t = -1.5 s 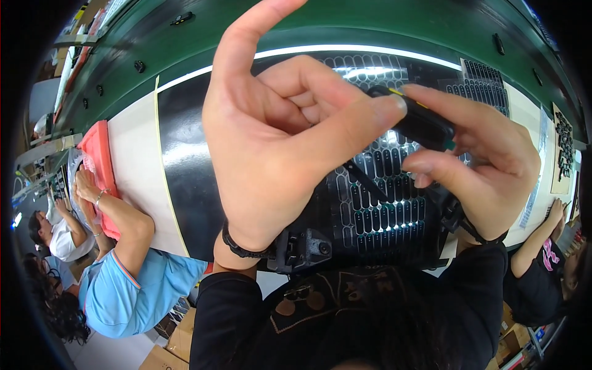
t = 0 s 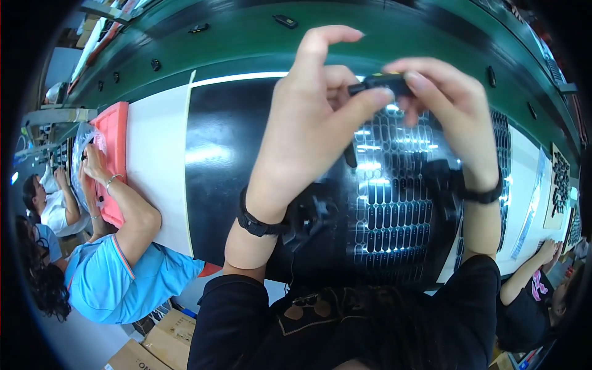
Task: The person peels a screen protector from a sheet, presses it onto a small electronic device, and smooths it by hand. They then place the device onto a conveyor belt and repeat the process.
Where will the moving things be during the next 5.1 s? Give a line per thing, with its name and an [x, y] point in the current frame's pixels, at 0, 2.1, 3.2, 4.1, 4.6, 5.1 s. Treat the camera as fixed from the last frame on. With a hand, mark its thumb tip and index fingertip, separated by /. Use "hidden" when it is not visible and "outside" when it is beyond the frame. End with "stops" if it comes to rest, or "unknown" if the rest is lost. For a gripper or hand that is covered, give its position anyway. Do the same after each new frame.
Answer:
small black electronic device: [384, 86] hidden [162, 54] stops
small black electronic device: [491, 76] [403, 113] [382, 98] [375, 77] [386, 21] [386, 21]
small black electronic device: [532, 110] [532, 110] [532, 110] [532, 110] [419, 42] [394, 39]
black oval screen protector: hidden [411, 125] [394, 107] hidden hidden hidden
black oval screen protector: hidden [382, 23] [370, 33] [365, 18] [373, 46] [381, 89]
left hand: [371, 102]/[351, 38] [359, 121]/[316, 4] [349, 98]/[338, 32] [362, 87]/[343, 24] [351, 70]/[343, 52] [345, 81]/[331, 76]
right hand: [412, 72]/[386, 64] [405, 144]/[413, 92] [396, 129]/[395, 73] [388, 90]/[380, 70] [409, 29]/[425, 30] [383, 47]/[389, 36]

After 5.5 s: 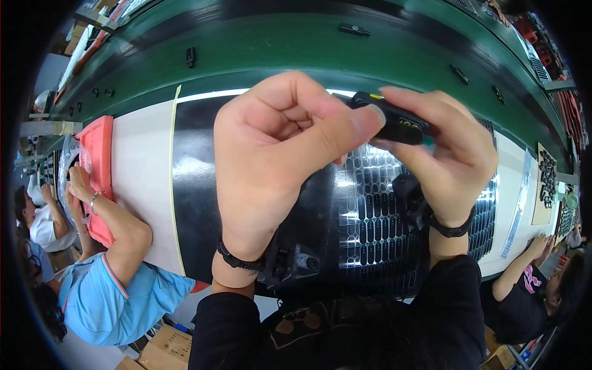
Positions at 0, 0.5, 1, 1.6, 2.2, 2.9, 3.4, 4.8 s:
small black electronic device: [388, 117] [389, 135] [382, 132] [380, 108] [381, 119] [360, 76] [397, 34] [355, 69]
small black electronic device: [460, 74] [460, 74] [460, 74] [460, 74] [460, 74] [460, 74] [460, 74] [438, 131]
black oval screen protector: [398, 132] [405, 146] [405, 143] [411, 142] [401, 128] hidden hidden hidden
left hand: [360, 111]/[344, 125] [378, 134]/[362, 137] [367, 122]/[349, 132] [377, 134]/[356, 138] [357, 117]/[343, 112] [330, 110]/[325, 93] [373, 165]/[374, 159] [391, 130]/[393, 122]
right hand: [388, 141]/[392, 94] [388, 151]/[389, 109] [392, 158]/[398, 112] [395, 157]/[402, 110] [391, 147]/[396, 104] [370, 68]/[360, 67] [396, 45]/[403, 45] [418, 107]/[406, 104]

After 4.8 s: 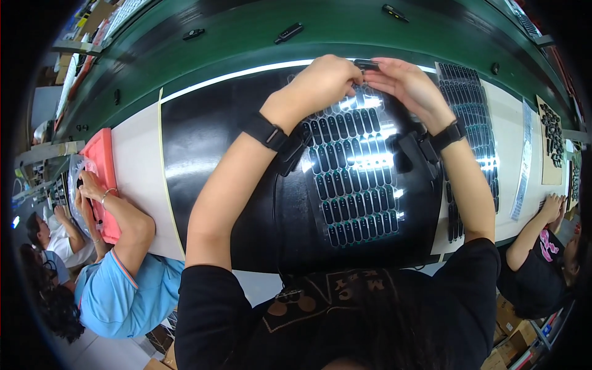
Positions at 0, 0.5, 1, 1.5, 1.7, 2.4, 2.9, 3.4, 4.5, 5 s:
small black electronic device: [366, 65] [376, 85] [359, 85] [266, 39] [242, 46] [254, 59] [256, 48] [308, 31] [320, 48] [320, 48]
small black electronic device: [395, 13] [395, 13] [395, 13] [395, 13] [395, 13] [395, 13] [395, 13] [395, 13] [370, 106] [395, 150]
clear sheet of black screen protectors: [352, 159] [346, 165] [342, 168] [342, 179] stops
black oval screen protector: hidden hidden hidden [351, 93] [360, 93] [360, 103] [364, 92] hidden hidden hidden
black oval screen protector: hidden hidden hidden [299, 137] [293, 139] [270, 118] hidden hidden hidden hidden
left hand: [356, 90]/[358, 81] [365, 110]/[367, 102] [359, 119]/[360, 115] [308, 91]/[301, 75] [308, 93]/[301, 79] [307, 105]/[300, 91] [332, 93]/[328, 85] [290, 82]/[283, 56] [120, 93]/[121, 81] [259, 369]/outside
right hand: [382, 62]/[371, 62] [379, 79]/[370, 73] [372, 86]/[361, 80] [358, 98]/[351, 63] [361, 110]/[354, 66] [361, 120]/[354, 75] [364, 102]/[352, 70] [344, 35]/[333, 28] [366, 99]/[363, 84] [375, 141]/[374, 119]

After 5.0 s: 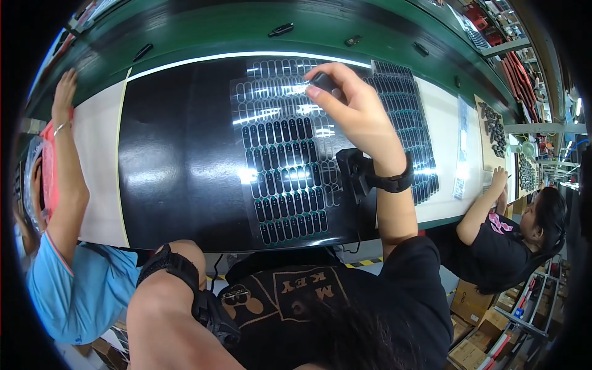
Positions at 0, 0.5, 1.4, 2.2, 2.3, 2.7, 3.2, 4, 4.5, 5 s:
small black electronic device: [324, 84] [335, 33] [247, 3] [252, 15] [255, 7] [260, 6] [300, 18] [283, 12] stops
small black electronic device: [352, 41] [352, 41] [352, 41] [352, 41] [352, 41] [352, 41] [352, 41] [257, 32] [247, 37] [239, 38]
black oval screen protector: hidden [266, 263] [310, 58] [317, 66] [329, 64] [326, 55] hidden hidden hidden hidden
left hand: [194, 293]/[233, 289] [173, 334]/outside [276, 63]/[253, 32] [276, 62]/[273, 35] [282, 64]/[283, 37] [301, 70]/[306, 44] [254, 76]/[264, 65] unknown
right hand: [309, 93]/[309, 81] [322, 66]/[314, 54] [307, 85]/[308, 44] [312, 79]/[311, 47] [318, 76]/[317, 45] [326, 63]/[322, 38] [330, 30]/[326, 26] [256, 37]/[256, 33] [249, 39]/[257, 31] [254, 36]/[268, 26]

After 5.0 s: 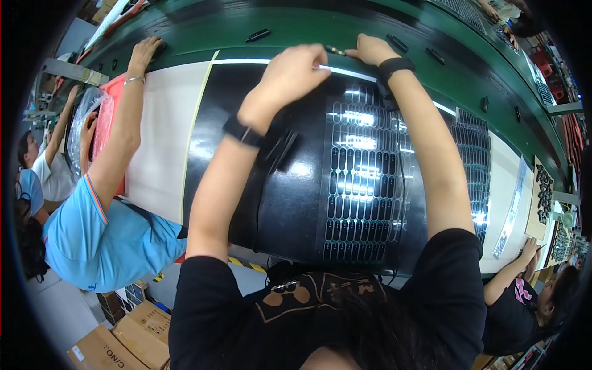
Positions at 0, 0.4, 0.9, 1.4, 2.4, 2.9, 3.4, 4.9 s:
small black electronic device: [336, 51] [337, 51] [332, 47] [321, 48] [322, 68] [308, 87] stops
small black electronic device: [436, 55] [436, 55] [436, 55] [436, 55] [383, 32] [327, 84] stops
clear sheet of black screen protectors: [363, 176] [363, 176] [363, 176] [363, 176] [363, 176] [363, 176] [361, 169] [376, 156]
left hand: [326, 73]/[319, 62] [332, 51]/[324, 46] [325, 41]/[313, 43] [320, 41]/[313, 44] [318, 73]/[312, 62] [325, 160]/[329, 132] [323, 205]/[343, 163] [357, 183]/[349, 183]
right hand: [347, 52]/[360, 45] [390, 57]/[388, 54] [334, 50]/[343, 49] [325, 55]/[336, 50] [383, 43]/[389, 36] [384, 101]/[386, 82] [392, 131]/[402, 117] [385, 193]/[398, 190]

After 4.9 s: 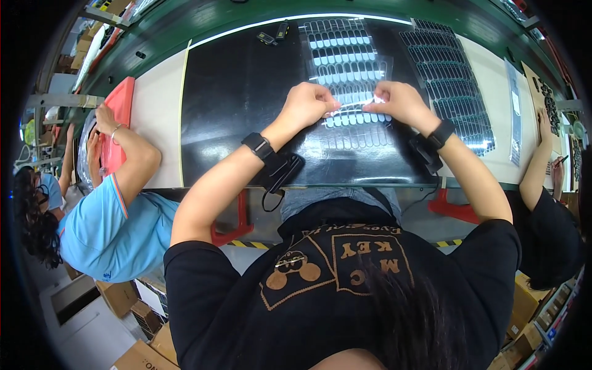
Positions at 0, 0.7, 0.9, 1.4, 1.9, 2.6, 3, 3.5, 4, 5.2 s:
small black electronic device: outside outside outside outside outside outside outside outside outside [332, 18]
clear sheet of black screen protectors: [346, 74] [343, 70] [344, 73] [344, 70] outside [343, 74] [338, 66] [312, 30] stops
black oval screen protector: hidden hidden hidden hidden hidden hidden hidden hidden [230, 13] [319, 0]
black oval screen protector: hidden hidden hidden hidden hidden hidden hidden [255, 0] outside outside
left hand: [338, 105]/[332, 108] [364, 151]/[364, 107] [354, 155]/[352, 112] [332, 154]/[324, 114] [324, 117]/[313, 53] [328, 68]/[329, 60] [336, 68]/[335, 63] [244, 20]/[240, 5] [235, 10]/outside outside
right hand: [370, 108]/[383, 105] [368, 107]/[382, 87] [375, 105]/[381, 86] [390, 105]/[384, 90] outside [340, 46]/[336, 27] [339, 52]/[337, 32] outside outside [315, 18]/outside

